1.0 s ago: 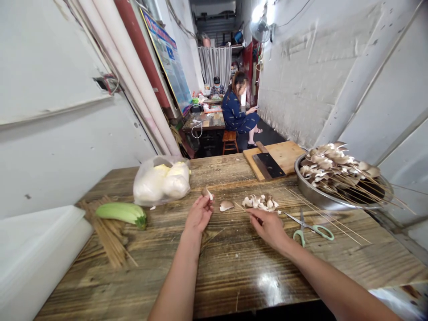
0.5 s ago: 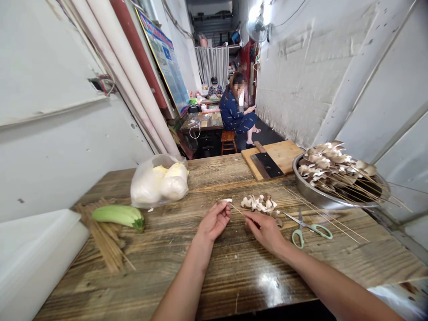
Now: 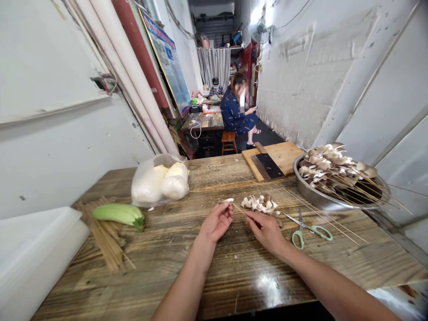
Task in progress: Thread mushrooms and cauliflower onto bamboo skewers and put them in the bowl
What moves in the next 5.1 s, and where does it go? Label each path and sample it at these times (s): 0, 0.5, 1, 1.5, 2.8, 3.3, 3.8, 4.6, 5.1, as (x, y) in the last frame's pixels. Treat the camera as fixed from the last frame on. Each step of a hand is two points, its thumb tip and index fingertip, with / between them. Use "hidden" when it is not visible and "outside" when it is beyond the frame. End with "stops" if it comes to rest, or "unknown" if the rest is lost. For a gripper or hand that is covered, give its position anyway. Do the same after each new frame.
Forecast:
bamboo skewer: (243, 212) (243, 213) (243, 213) (245, 216) (245, 223) (243, 222) (244, 222) (245, 223) (252, 209)
oyster mushroom piece: (228, 201) (228, 202) (232, 203) (235, 206) (237, 223) (237, 222) (236, 223) (236, 223) (243, 211)
broad oyster mushroom piece: hidden hidden hidden hidden (225, 202) (227, 199) (228, 198) (232, 202) (248, 199)
left hand: (228, 204)/(227, 201) (228, 205)/(227, 202) (232, 206)/(231, 203) (236, 208)/(235, 207) (223, 205)/(221, 204) (223, 203)/(222, 203) (224, 203)/(221, 203) (232, 208)/(229, 209) (231, 204)/(231, 205)
right hand: (249, 219)/(241, 213) (249, 220)/(240, 214) (249, 219)/(241, 213) (249, 219)/(242, 218) (242, 223)/(246, 229) (242, 221)/(245, 229) (241, 223)/(244, 229) (243, 221)/(246, 229) (252, 206)/(252, 214)

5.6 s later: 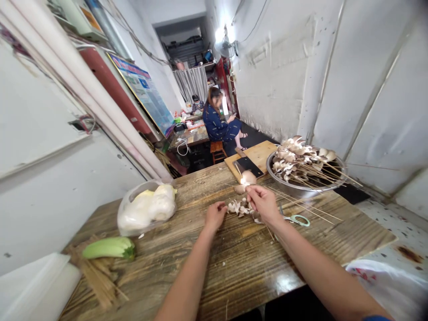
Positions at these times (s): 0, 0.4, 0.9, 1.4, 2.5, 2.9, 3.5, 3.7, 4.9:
bamboo skewer: (249, 191) (245, 195) (225, 221) (224, 229) (225, 225) (224, 225) (224, 225) (224, 225) (250, 192)
oyster mushroom piece: (240, 189) (236, 196) (220, 226) (219, 235) (220, 231) (219, 231) (220, 231) (219, 231) (242, 192)
broad oyster mushroom piece: (248, 178) (243, 184) (223, 212) (221, 220) (222, 216) (221, 216) (222, 216) (222, 216) (250, 180)
small oyster mushroom piece: hidden (226, 205) (201, 205) (200, 213) (202, 210) (201, 211) (204, 212) (205, 213) (239, 182)
left hand: (228, 209)/(227, 204) (226, 204)/(224, 203) (201, 209)/(196, 209) (205, 213)/(202, 212) (201, 211)/(202, 210) (201, 212)/(202, 210) (204, 213)/(205, 212) (205, 213)/(206, 214) (238, 210)/(235, 210)
right hand: (246, 188)/(246, 193) (242, 194)/(243, 201) (225, 221)/(230, 232) (223, 229)/(227, 238) (225, 226)/(227, 235) (224, 226)/(227, 236) (225, 225)/(228, 235) (225, 225)/(227, 236) (248, 189)/(247, 193)

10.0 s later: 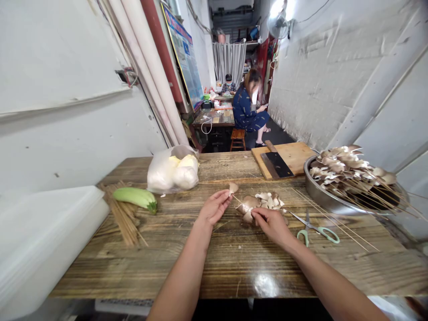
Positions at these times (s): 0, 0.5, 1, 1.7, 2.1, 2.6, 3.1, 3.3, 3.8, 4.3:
bamboo skewer: (251, 211) (251, 212) (251, 212) (251, 212) (251, 212) (252, 211) (284, 190) (281, 190) (274, 194) (256, 205)
oyster mushroom piece: (247, 218) (247, 218) (247, 217) (247, 218) (247, 218) (247, 217) (276, 191) (273, 192) (267, 197) (251, 211)
broad oyster mushroom piece: (251, 202) (251, 203) (250, 203) (251, 203) (250, 203) (252, 203) (285, 181) (283, 182) (275, 186) (256, 199)
small oyster mushroom piece: (241, 208) (241, 208) (241, 209) (241, 209) (242, 209) (243, 209) (272, 181) (269, 182) (264, 187) (246, 202)
fan-shaped oyster mushroom piece: (233, 188) (232, 187) (233, 187) (235, 189) (240, 193) (244, 196) (283, 171) (281, 172) (271, 177) (249, 190)
thin oyster mushroom piece: hidden hidden hidden hidden hidden hidden (258, 215) (257, 215) (247, 201) (227, 188)
left hand: (229, 194)/(227, 191) (228, 193)/(226, 190) (228, 192)/(226, 191) (232, 195)/(230, 191) (236, 199)/(234, 195) (243, 202)/(240, 198) (252, 206)/(251, 206) (256, 210)/(255, 210) (247, 200)/(243, 197) (227, 191)/(225, 190)
right hand: (254, 213)/(250, 218) (253, 213)/(250, 219) (253, 213)/(250, 218) (253, 213)/(250, 219) (252, 213)/(251, 222) (252, 211)/(251, 222) (284, 189)/(278, 192) (282, 191)/(275, 194) (275, 195)/(268, 199) (258, 207)/(253, 212)

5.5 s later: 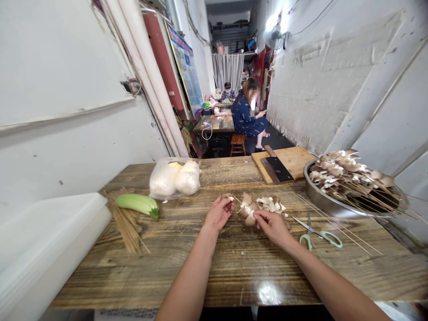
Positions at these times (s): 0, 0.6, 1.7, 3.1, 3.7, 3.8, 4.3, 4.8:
bamboo skewer: (254, 214) (252, 216) (252, 216) (253, 215) (288, 190) (288, 191) (277, 196) (256, 212)
oyster mushroom piece: (250, 220) (249, 222) (248, 223) (249, 221) (281, 192) (281, 191) (270, 199) (251, 218)
broad oyster mushroom piece: (253, 207) (252, 208) (252, 208) (253, 207) (290, 183) (290, 183) (279, 188) (255, 204)
small oyster mushroom piece: (244, 211) (243, 214) (243, 214) (244, 214) (278, 183) (278, 182) (268, 189) (245, 209)
fan-shaped oyster mushroom piece: (247, 199) (245, 201) (245, 201) (248, 200) (291, 174) (291, 174) (277, 180) (250, 197)
thin oyster mushroom piece: (229, 198) (228, 198) (230, 198) (241, 205) (275, 175) (275, 174) (266, 183) (239, 206)
tiny oyster mushroom piece: hidden hidden hidden hidden hidden hidden (258, 208) (231, 193)
left hand: (232, 199)/(230, 197) (230, 197)/(229, 197) (231, 198)/(229, 199) (244, 206)/(241, 206) (248, 209)/(247, 206) (254, 209)/(253, 207) (260, 208)/(255, 205) (231, 193)/(229, 191)
right hand: (255, 215)/(251, 220) (254, 217)/(250, 223) (254, 217)/(251, 223) (254, 216)/(251, 223) (288, 191)/(282, 192) (289, 191)/(282, 191) (278, 197)/(272, 201) (256, 212)/(255, 220)

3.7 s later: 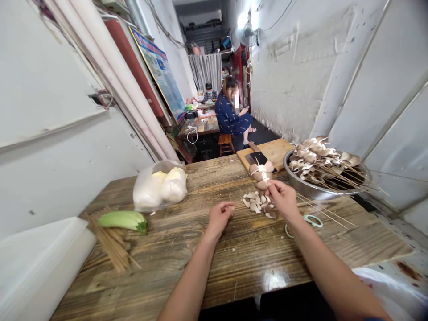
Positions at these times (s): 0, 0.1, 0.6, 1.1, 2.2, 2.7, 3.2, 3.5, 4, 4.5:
bamboo skewer: (267, 182) (268, 183) (258, 190) (241, 207) (240, 210) (239, 212) (238, 212) (238, 212) (241, 208) (243, 205)
oyster mushroom piece: (262, 185) (262, 184) (253, 193) (238, 214) (238, 216) (236, 218) (236, 220) (235, 219) (238, 215) (241, 212)
broad oyster mushroom piece: (269, 175) (269, 175) (259, 182) (240, 200) (239, 203) (238, 205) (238, 206) (237, 206) (240, 202) (243, 199)
small oyster mushroom piece: (258, 177) (258, 176) (249, 184) (232, 207) (230, 210) (229, 212) (228, 213) (229, 213) (231, 209) (233, 206)
fan-shaped oyster mushroom piece: (269, 167) (269, 166) (256, 174) (234, 194) (234, 197) (231, 199) (231, 199) (231, 199) (235, 196) (236, 193)
thin oyster mushroom piece: (254, 169) (254, 169) (245, 178) (225, 204) (224, 206) (223, 208) (222, 209) (222, 209) (225, 204) (227, 202)
tiny oyster mushroom piece: hidden hidden (245, 203) (216, 194) (213, 197) (210, 197) (212, 197) (214, 197) (214, 198) (217, 199)
left hand: (234, 206)/(233, 203) (241, 205)/(240, 203) (247, 203)/(242, 201) (216, 193)/(214, 192) (216, 196)/(213, 197) (212, 194)/(209, 197) (214, 194)/(211, 195) (216, 195)/(214, 196) (217, 197)/(214, 195) (218, 200)/(218, 193)
right hand: (267, 183)/(263, 185) (268, 183)/(263, 183) (259, 190)/(255, 195) (241, 208)/(242, 216) (240, 210)/(240, 217) (239, 212)/(240, 220) (238, 213)/(239, 221) (238, 213)/(239, 220) (241, 209)/(241, 214) (243, 206)/(243, 213)

